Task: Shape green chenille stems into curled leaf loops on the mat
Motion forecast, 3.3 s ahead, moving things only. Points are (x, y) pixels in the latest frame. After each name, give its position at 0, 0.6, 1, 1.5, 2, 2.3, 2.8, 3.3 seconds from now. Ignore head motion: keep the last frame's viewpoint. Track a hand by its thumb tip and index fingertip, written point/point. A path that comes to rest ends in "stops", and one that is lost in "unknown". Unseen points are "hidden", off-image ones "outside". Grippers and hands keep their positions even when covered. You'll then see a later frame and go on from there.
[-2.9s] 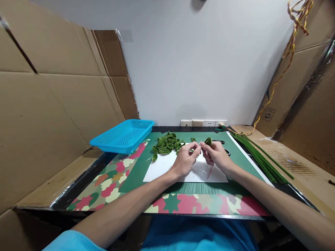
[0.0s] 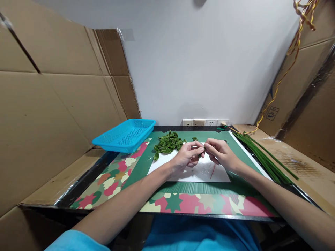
green chenille leaf: (202, 153) (196, 152) (195, 151) (196, 151) (195, 146) (195, 146) (198, 154) (202, 149)
left hand: (206, 148)/(203, 151) (205, 149)/(204, 153) (201, 151)/(202, 152) (200, 154)/(202, 157) (201, 154)/(204, 152) (203, 146)/(202, 148) stops
right hand: (205, 145)/(210, 153) (201, 145)/(211, 155) (198, 146)/(205, 155) (202, 154)/(214, 155) (201, 148)/(211, 155) (204, 145)/(202, 149) (204, 150)/(200, 149) (208, 146)/(207, 147)

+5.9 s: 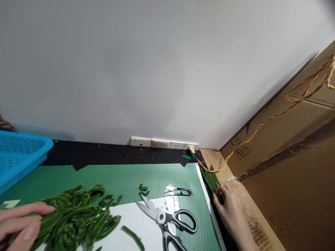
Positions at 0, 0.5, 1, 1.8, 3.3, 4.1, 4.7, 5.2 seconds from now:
long green chenille stem: hidden (226, 195) (221, 197) (211, 201) stops
short green chenille stem: (134, 236) (134, 236) (134, 236) outside (158, 197) (154, 203) (159, 202) (167, 200)
right hand: (216, 192)/(216, 196) (222, 199)/(222, 193) unknown

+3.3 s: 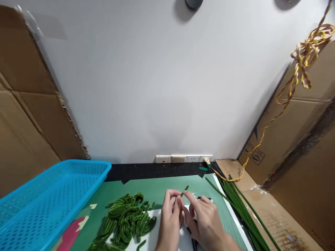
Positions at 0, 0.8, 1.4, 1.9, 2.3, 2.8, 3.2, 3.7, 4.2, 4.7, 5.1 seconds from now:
short green chenille stem: (183, 193) (181, 201) (185, 200) (191, 199) (198, 206) (201, 209) (200, 207) (199, 210) (198, 209) stops
left hand: (183, 195)/(182, 200) (181, 198)/(182, 200) (185, 199)/(185, 199) (190, 201)/(188, 198) (196, 208)/(193, 209) (198, 209)/(196, 213) (197, 208)/(195, 212) (198, 209)/(197, 212) (198, 211)/(199, 211) (200, 214)/(198, 211) (199, 209)/(199, 204)
right hand: (188, 209)/(185, 194) (197, 210)/(186, 197) (196, 215)/(186, 196) (197, 214)/(187, 200) (204, 209)/(199, 205) (203, 212)/(201, 209) (203, 210)/(201, 207) (202, 216)/(198, 218) (203, 221)/(199, 226) (202, 219)/(198, 223) (201, 218)/(196, 217)

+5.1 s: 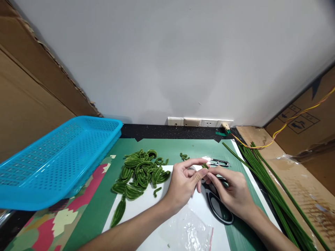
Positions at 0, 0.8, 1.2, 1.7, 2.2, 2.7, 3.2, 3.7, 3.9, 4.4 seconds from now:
short green chenille stem: (205, 167) (206, 168) (205, 169) (207, 168) (207, 166) (205, 169) (195, 162) (203, 168) (203, 173) (206, 167)
left hand: (210, 168)/(209, 163) (205, 166)/(207, 164) (205, 165)/(205, 163) (207, 167)/(206, 162) (206, 165)/(204, 162) (204, 162)/(203, 169) (202, 161)/(201, 163) (210, 170)/(210, 168) (212, 175)/(208, 169) (209, 168)/(210, 168)
right hand: (210, 175)/(205, 174) (212, 177)/(204, 173) (212, 176)/(209, 171) (213, 176)/(209, 176) (213, 175)/(210, 176) (211, 177)/(208, 172) (216, 172)/(210, 162) (215, 174)/(207, 164) (211, 179)/(203, 168) (215, 172)/(210, 170)

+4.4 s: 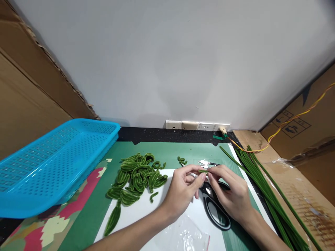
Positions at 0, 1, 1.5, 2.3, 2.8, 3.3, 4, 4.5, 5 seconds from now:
short green chenille stem: (204, 172) (202, 171) (197, 178) (199, 173) (201, 170) (204, 170) (206, 169) (204, 170) (202, 170)
left hand: (207, 173)/(207, 173) (199, 167)/(199, 186) (196, 169)/(196, 186) (197, 167)/(197, 177) (204, 171)/(203, 166) (205, 172)/(203, 167) (205, 172)/(204, 169) (206, 174)/(203, 171) (203, 172)/(201, 171)
right hand: (212, 177)/(207, 175) (210, 179)/(203, 176) (208, 179)/(201, 183) (207, 176)/(204, 179) (206, 174)/(206, 168) (206, 173)/(206, 165) (207, 171)/(207, 165) (209, 173)/(208, 165) (208, 172)/(205, 167)

